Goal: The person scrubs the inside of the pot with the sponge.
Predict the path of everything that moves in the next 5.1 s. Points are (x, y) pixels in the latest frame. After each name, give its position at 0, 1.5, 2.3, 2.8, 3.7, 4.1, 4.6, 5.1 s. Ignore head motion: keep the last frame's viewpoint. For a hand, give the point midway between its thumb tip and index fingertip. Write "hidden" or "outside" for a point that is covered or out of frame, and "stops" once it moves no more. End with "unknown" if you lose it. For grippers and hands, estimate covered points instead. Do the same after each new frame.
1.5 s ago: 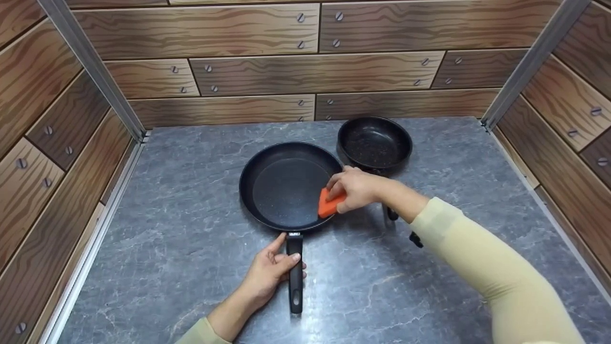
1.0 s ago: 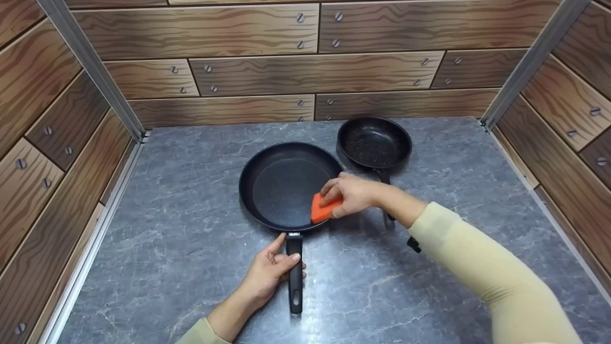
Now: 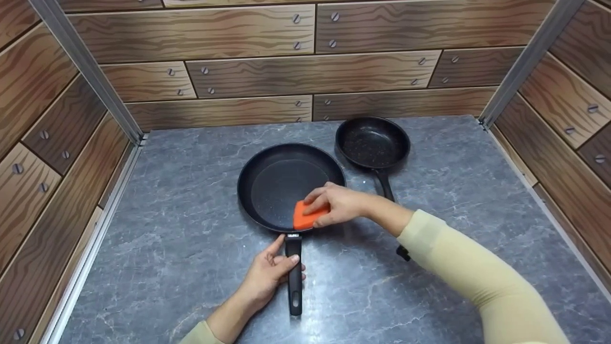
orange sponge: (308, 215) (281, 214) (270, 207) (269, 204) (263, 192) (264, 184) (274, 174) (285, 169)
right hand: (318, 224) (290, 223) (279, 217) (279, 216) (273, 204) (272, 195) (280, 184) (291, 180)

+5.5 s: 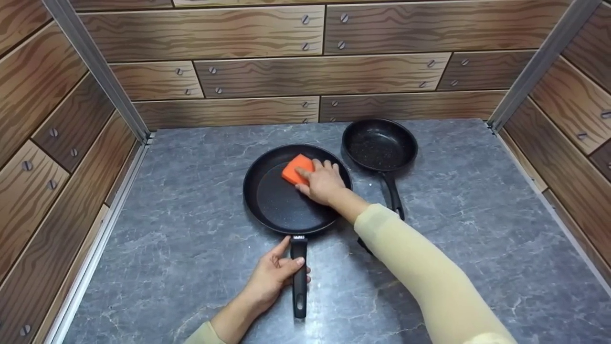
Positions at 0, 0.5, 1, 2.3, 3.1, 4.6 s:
orange sponge: (299, 170) (307, 171) (311, 175) (318, 197) (309, 209) (276, 192)
right hand: (305, 181) (313, 183) (318, 187) (329, 211) (319, 221) (286, 204)

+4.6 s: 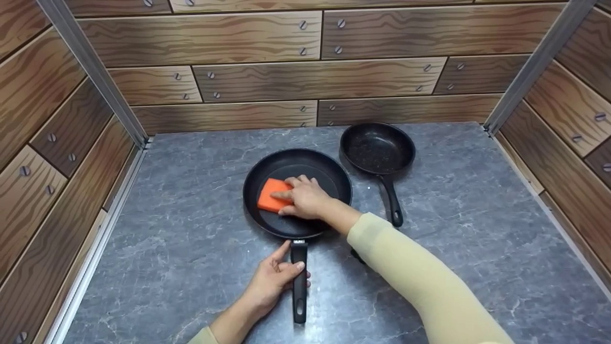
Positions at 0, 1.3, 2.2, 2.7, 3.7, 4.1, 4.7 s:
orange sponge: (275, 196) (304, 179) (313, 188) (311, 195) (288, 210) (275, 204) (277, 187)
right hand: (284, 208) (312, 191) (320, 200) (320, 207) (297, 222) (285, 217) (286, 198)

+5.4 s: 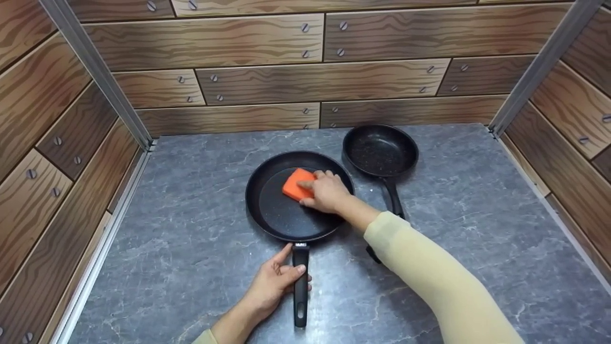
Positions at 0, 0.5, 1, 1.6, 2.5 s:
orange sponge: (300, 184) (308, 199) (322, 194) (370, 180) (424, 195)
right hand: (308, 197) (316, 211) (332, 206) (380, 192) (430, 204)

